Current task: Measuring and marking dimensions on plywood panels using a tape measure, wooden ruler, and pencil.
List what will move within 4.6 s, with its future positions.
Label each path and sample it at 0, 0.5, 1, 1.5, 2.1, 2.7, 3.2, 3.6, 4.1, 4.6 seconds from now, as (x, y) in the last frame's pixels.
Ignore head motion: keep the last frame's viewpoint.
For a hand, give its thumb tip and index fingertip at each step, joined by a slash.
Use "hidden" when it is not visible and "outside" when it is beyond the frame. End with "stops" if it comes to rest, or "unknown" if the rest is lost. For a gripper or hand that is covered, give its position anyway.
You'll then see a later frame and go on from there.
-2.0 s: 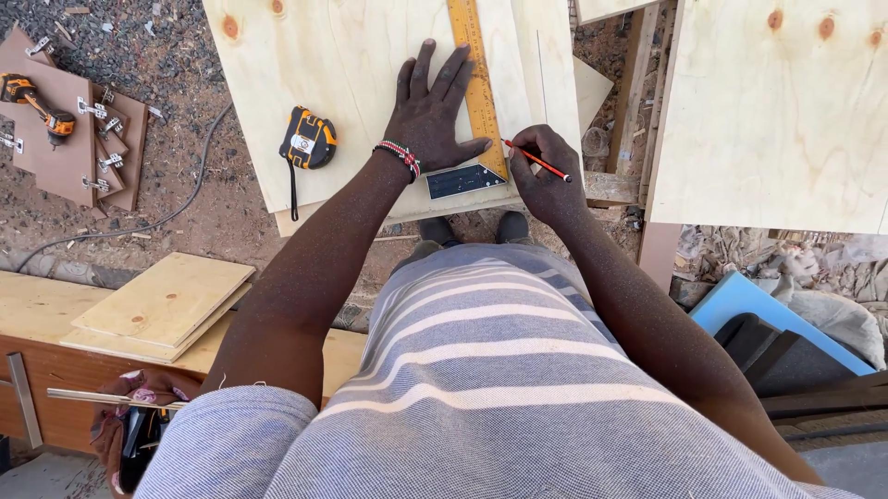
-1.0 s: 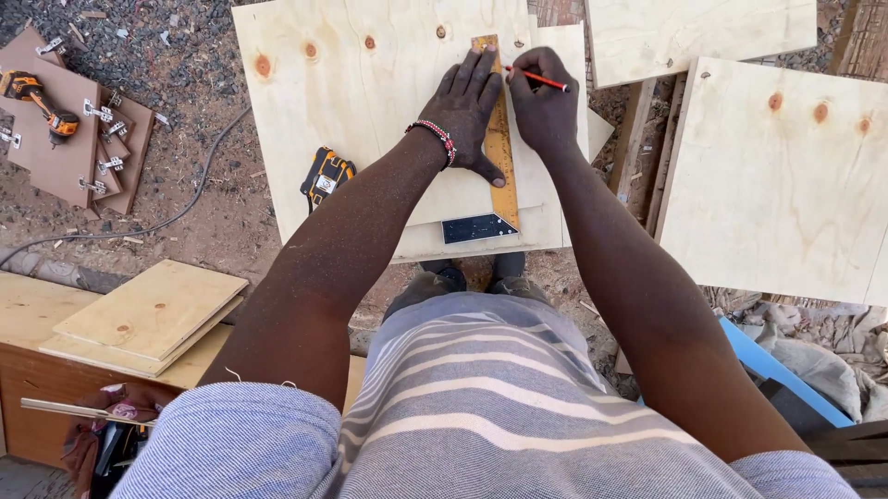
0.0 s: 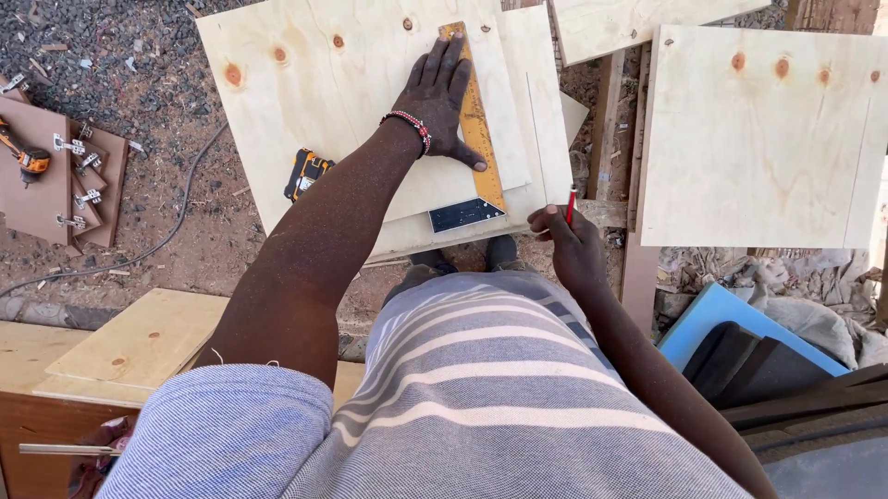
red pencil: (570, 208) (539, 184) (559, 148) (554, 154) (748, 242) outside (715, 216) (528, 231) (553, 232) (544, 259)
yellow try square with black handle: (475, 122) (476, 119) (528, 74) (532, 73) (769, 159) outside (668, 138) (484, 165) stops
black and orange tape measure: (308, 175) (308, 175) (309, 177) (262, 175) (456, 192) (679, 190) (700, 202) stops
plywood panel with a row of knots: (358, 100) (358, 100) (369, 98) (373, 107) (596, 138) (769, 141) (742, 153) stops
left hand: (487, 173)/(468, 55) (434, 165)/(394, 107) (347, 189)/(280, 162) (280, 157)/(261, 177) (467, 169)/(450, 181) (704, 215)/(661, 181) (559, 191)/(565, 157) (505, 280)/(497, 198) (487, 264)/(494, 199) (487, 263)/(494, 198)
right hand: (549, 209)/(534, 223) (510, 197)/(510, 203) (538, 157)/(535, 159) (528, 159)/(527, 168) (723, 227)/(717, 228) (886, 229)/(887, 227) (677, 222)/(673, 232) (512, 241)/(510, 254) (537, 214)/(517, 245) (531, 241)/(522, 230)

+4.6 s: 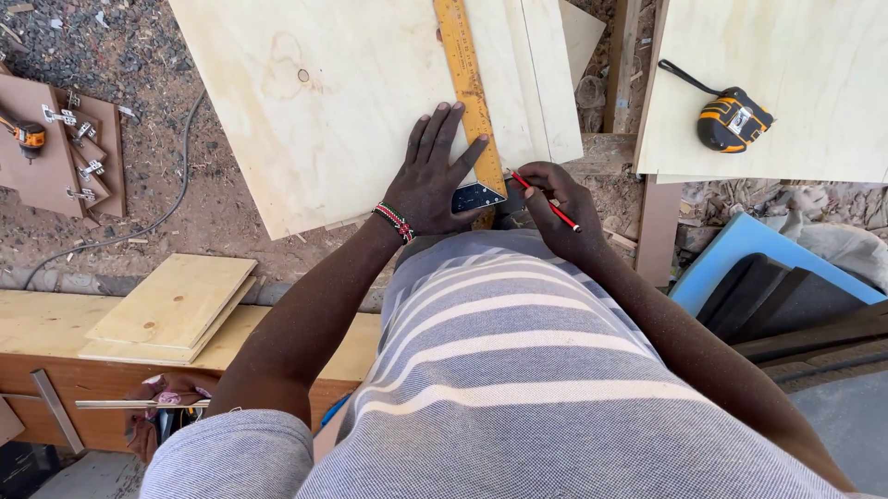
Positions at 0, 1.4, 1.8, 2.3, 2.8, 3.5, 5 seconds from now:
red pencil: (547, 202) (549, 207) (541, 206) (540, 208) (510, 102) (492, 14) (597, 191)
yellow try square with black handle: (472, 94) (471, 95) (470, 95) (470, 100) (468, 101) (469, 104) (532, 88)
left hand: (486, 210)/(489, 136) (486, 210)/(489, 136) (486, 212)/(488, 136) (494, 177)/(465, 68) (487, 170)/(456, 42) (489, 175)/(457, 43) (409, 211)/(407, 193)
right hand: (532, 183)/(522, 170) (532, 193)/(522, 188) (524, 187)/(515, 176) (521, 197)/(510, 190) (492, 89)/(483, 88) (471, 6)/(466, 4) (563, 200)/(564, 213)

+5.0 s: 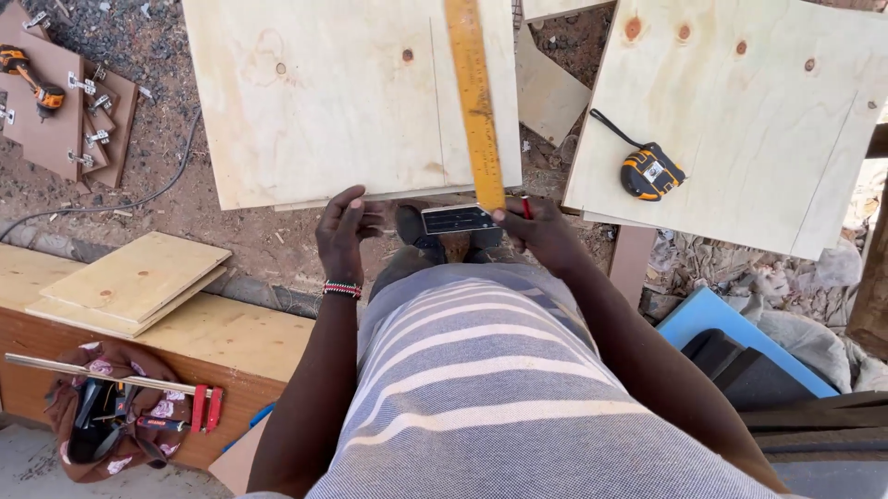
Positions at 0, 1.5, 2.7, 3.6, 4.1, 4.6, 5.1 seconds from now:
red pencil: (527, 209) (589, 208) (518, 229) (522, 116) (520, 99) (507, 158) (682, 61)
yellow try square with black handle: (476, 105) (794, 121) stops
plywood panel with two knots: (336, 80) (336, 80) (336, 80) (344, 78) (390, 73) (377, 88) (362, 96)
plywood panel with a pencil line: (505, 90) (505, 90) (505, 90) (483, 60) (482, 62) (391, 206) (441, 201)
left hand: (357, 201)/(360, 186) (559, 242)/(556, 197) (502, 247)/(480, 232) (250, 129)/(227, 145) (297, 143)/(282, 135) (258, 153)/(258, 134) (265, 185)/(286, 182)
right hand: (496, 213)/(496, 225) (597, 165)/(574, 219) (499, 186)/(502, 236) (475, 108)/(522, 99) (486, 88)/(524, 100) (485, 151)/(520, 134) (655, 73)/(649, 97)

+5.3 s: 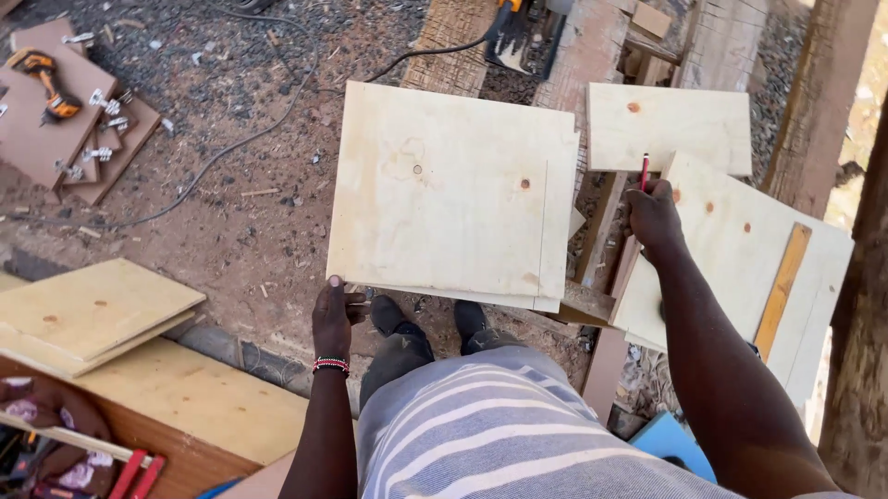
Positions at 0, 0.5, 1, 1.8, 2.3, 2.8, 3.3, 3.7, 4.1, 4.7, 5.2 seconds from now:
red pencil: (644, 176) (444, 147) (284, 453) (199, 496) hidden hidden hidden hidden hidden hidden hidden
plywood panel with a pencil line: (520, 301) (499, 301) (499, 301) hidden hidden hidden hidden hidden hidden hidden hidden
orange cordless drill: (46, 83) (46, 83) (46, 83) (46, 83) (46, 83) (46, 83) (46, 83) (53, 79) (51, 101) (44, 167) (2, 394)
left hand: (335, 279)/(347, 279) (341, 366)/(347, 353) (258, 440)/(276, 416) (213, 476)/(213, 473) (194, 456)/(211, 471) (126, 288)/(149, 304) (41, 244)/(58, 254) (127, 262)/(154, 273) (81, 248)/(109, 248) (116, 291)/(128, 288) outside/(16, 382)
right hand: (630, 191)/(633, 191) (462, 165)/(453, 166) (315, 430)/(324, 435) (290, 265)/(304, 265) (194, 213)/(210, 216) (10, 104)/(31, 105) (53, 105)/(62, 99) (66, 118)/(61, 100) (57, 113)/(60, 113) (27, 177)/(49, 178) (8, 376)/(22, 374)

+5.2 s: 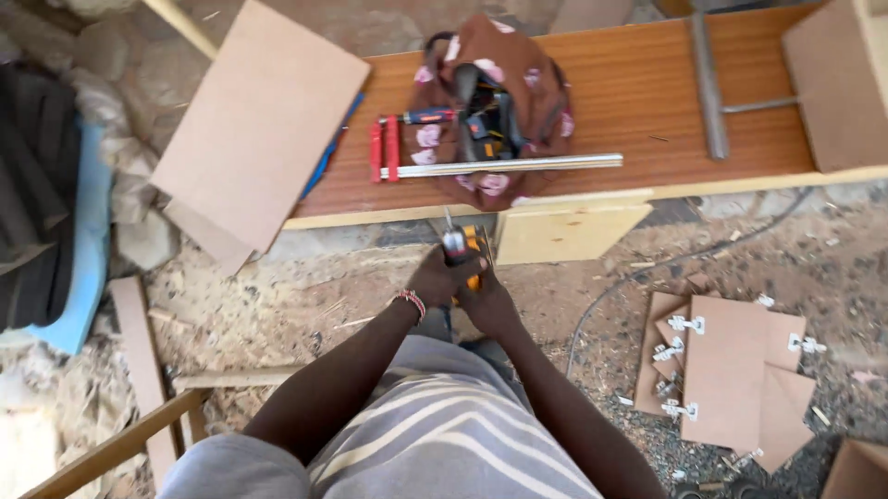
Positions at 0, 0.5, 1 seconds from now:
orange cordless drill: (463, 254) (329, 152) (348, 149)
left hand: (484, 260)/(471, 256) (344, 162)/(326, 160) (355, 140)/(324, 136)
right hand: (454, 285)/(471, 265) (502, 302)/(513, 298) (608, 400)/(599, 399)

